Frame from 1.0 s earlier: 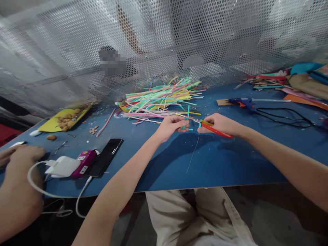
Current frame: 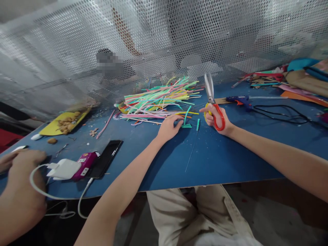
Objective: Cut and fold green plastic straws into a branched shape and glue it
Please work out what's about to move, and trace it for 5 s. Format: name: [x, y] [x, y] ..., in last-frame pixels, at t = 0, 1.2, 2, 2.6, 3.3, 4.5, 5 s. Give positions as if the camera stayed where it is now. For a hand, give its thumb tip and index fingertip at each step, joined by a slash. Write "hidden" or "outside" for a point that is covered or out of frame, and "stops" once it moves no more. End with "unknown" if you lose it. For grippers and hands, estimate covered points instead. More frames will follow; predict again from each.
red and yellow scissors: [212, 104] [213, 106] [218, 106] [218, 106] [211, 106] [199, 115] [202, 112]
long green straw: [187, 114] [197, 114] [202, 113] [202, 114] [197, 118] [195, 119] [195, 117]
left hand: [184, 122]/[185, 120] [188, 122]/[190, 121] [189, 126]/[189, 125] [185, 125]/[184, 126] [184, 119]/[185, 120] [194, 134]/[192, 128] [195, 128]/[194, 124]
right hand: [207, 105]/[203, 114] [196, 118]/[205, 115] [201, 112]/[211, 113] [202, 113]/[211, 112] [196, 120]/[203, 116] [193, 127]/[197, 122] [193, 124]/[200, 119]

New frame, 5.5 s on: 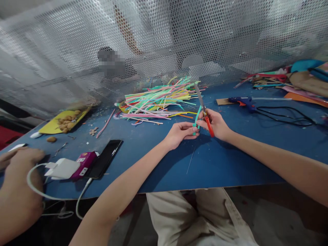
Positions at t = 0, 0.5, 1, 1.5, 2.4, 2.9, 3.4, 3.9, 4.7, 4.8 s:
red and yellow scissors: [205, 113] [203, 116] [208, 120] [207, 125] [205, 128] [202, 126] [203, 125] [201, 114] [194, 124] [195, 123]
long green straw: [197, 118] [191, 111] [184, 107] [191, 110] [190, 111] [191, 109] [192, 125] [192, 125] [193, 118] [194, 117]
short green straw piece: [195, 128] [189, 123] [183, 121] [185, 127] [184, 129] [184, 128] [184, 127] [172, 113] [165, 112] [165, 113]
left hand: [197, 129]/[197, 128] [191, 124]/[191, 123] [186, 118]/[185, 118] [191, 122]/[189, 123] [191, 124]/[189, 125] [190, 123]/[188, 124] [189, 121]/[188, 122] [175, 110]/[175, 111] [167, 107]/[167, 109] [165, 106]/[165, 109]
right hand: [196, 124]/[201, 120] [196, 126]/[202, 124] [204, 129]/[213, 124] [202, 135]/[212, 132] [198, 137]/[210, 135] [197, 136]/[207, 133] [197, 133]/[209, 131] [200, 123]/[203, 119] [199, 127]/[200, 125] [200, 127]/[201, 125]

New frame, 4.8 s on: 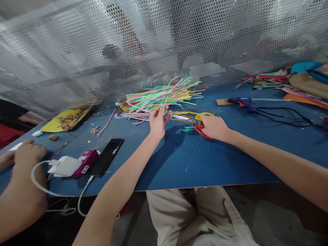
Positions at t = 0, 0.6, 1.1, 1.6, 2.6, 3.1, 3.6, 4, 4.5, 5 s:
red and yellow scissors: [195, 122] [209, 108] [207, 110] [202, 113] [199, 115] [202, 113] [204, 111] [203, 113] [198, 118] [200, 116]
long green straw: [194, 117] [195, 112] [193, 115] [196, 117] [194, 121] [195, 119] [195, 119] [195, 121] stops
short green straw piece: [166, 112] [180, 115] [189, 119] [193, 121] [191, 124] [192, 124] [192, 123] [192, 124] stops
left hand: [166, 106]/[166, 109] [184, 114]/[184, 114] [192, 121]/[191, 119] [196, 124]/[195, 121] [196, 127]/[192, 124] [197, 128]/[193, 124] [198, 127]/[194, 118] [198, 130]/[195, 130] [196, 132]/[193, 134] [196, 129]/[194, 132]
right hand: [200, 127]/[201, 124] [197, 118]/[205, 116] [194, 121]/[203, 119] [193, 124]/[201, 121] [193, 124]/[200, 122] [193, 123]/[198, 120] [193, 122]/[196, 119] [194, 123]/[197, 118] [193, 126]/[198, 123] [193, 126]/[197, 121]

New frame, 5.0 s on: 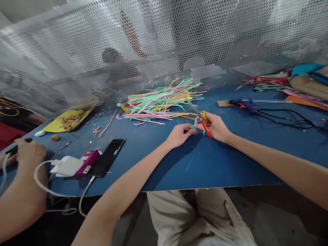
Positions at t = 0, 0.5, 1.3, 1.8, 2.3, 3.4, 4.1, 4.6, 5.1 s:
red and yellow scissors: [201, 118] [202, 116] [213, 114] [212, 122] [212, 121] [212, 115] [216, 121] [208, 125] [206, 124]
long green straw: [195, 124] [196, 122] [185, 119] [186, 120] [184, 119] [187, 120] [188, 115] stops
short green straw piece: [192, 127] [194, 127] [186, 122] [187, 123] [185, 122] [188, 123] [186, 120] stops
left hand: [197, 130]/[196, 133] [197, 130]/[196, 136] [192, 123]/[194, 123] [193, 125]/[195, 124] [191, 123]/[193, 121] [194, 127]/[196, 125] [191, 122]/[191, 125] [191, 121]/[192, 126] [192, 121]/[194, 126]
right hand: [195, 127]/[198, 123] [195, 128]/[199, 122] [208, 123]/[216, 118] [210, 131]/[217, 126] [210, 130]/[218, 125] [208, 125]/[214, 121] [214, 131]/[223, 127] [204, 134]/[214, 131] [201, 134]/[210, 130]

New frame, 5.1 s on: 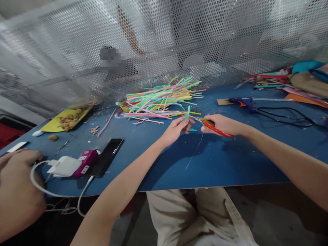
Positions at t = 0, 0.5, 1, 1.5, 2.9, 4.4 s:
red and yellow scissors: [205, 123] [208, 115] [203, 116] [201, 119] [203, 117] [205, 123]
long green straw: [188, 113] [193, 119] [194, 121] [192, 123] [193, 124] [188, 111]
short green straw piece: [187, 118] [192, 122] [192, 124] [192, 126] [194, 128] [183, 115]
left hand: [191, 120]/[193, 125] [194, 124]/[196, 129] [194, 126]/[193, 131] [195, 130]/[193, 131] [196, 132]/[193, 133] [187, 118]/[189, 122]
right hand: [200, 133]/[209, 129] [198, 122]/[203, 119] [194, 126]/[198, 121] [193, 127]/[197, 124] [195, 126]/[200, 122] [199, 133]/[211, 129]

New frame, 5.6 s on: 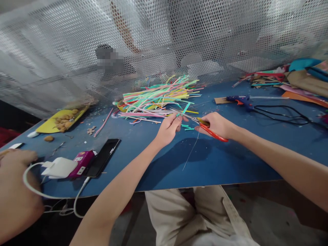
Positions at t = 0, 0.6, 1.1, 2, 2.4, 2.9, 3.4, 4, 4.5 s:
red and yellow scissors: [202, 124] [204, 117] [212, 112] stops
short green straw piece: [178, 115] [178, 115] [180, 117] [186, 123] [188, 125] [191, 129] [190, 126] [190, 128] [181, 120]
left hand: [183, 117]/[185, 123] [183, 114]/[185, 119] [184, 117]/[188, 121] [193, 126]/[192, 120] [194, 131]/[194, 116] [194, 137]/[194, 117] [193, 136]/[193, 121] [193, 137]/[193, 121] [185, 127]/[182, 115]
right hand: [196, 130]/[210, 129] [196, 125]/[210, 125] [214, 110]/[216, 110] [188, 128]/[186, 123] [188, 129]/[188, 130] [190, 126]/[190, 127] [188, 129]/[187, 130] [187, 129]/[187, 132] [199, 114]/[197, 118]

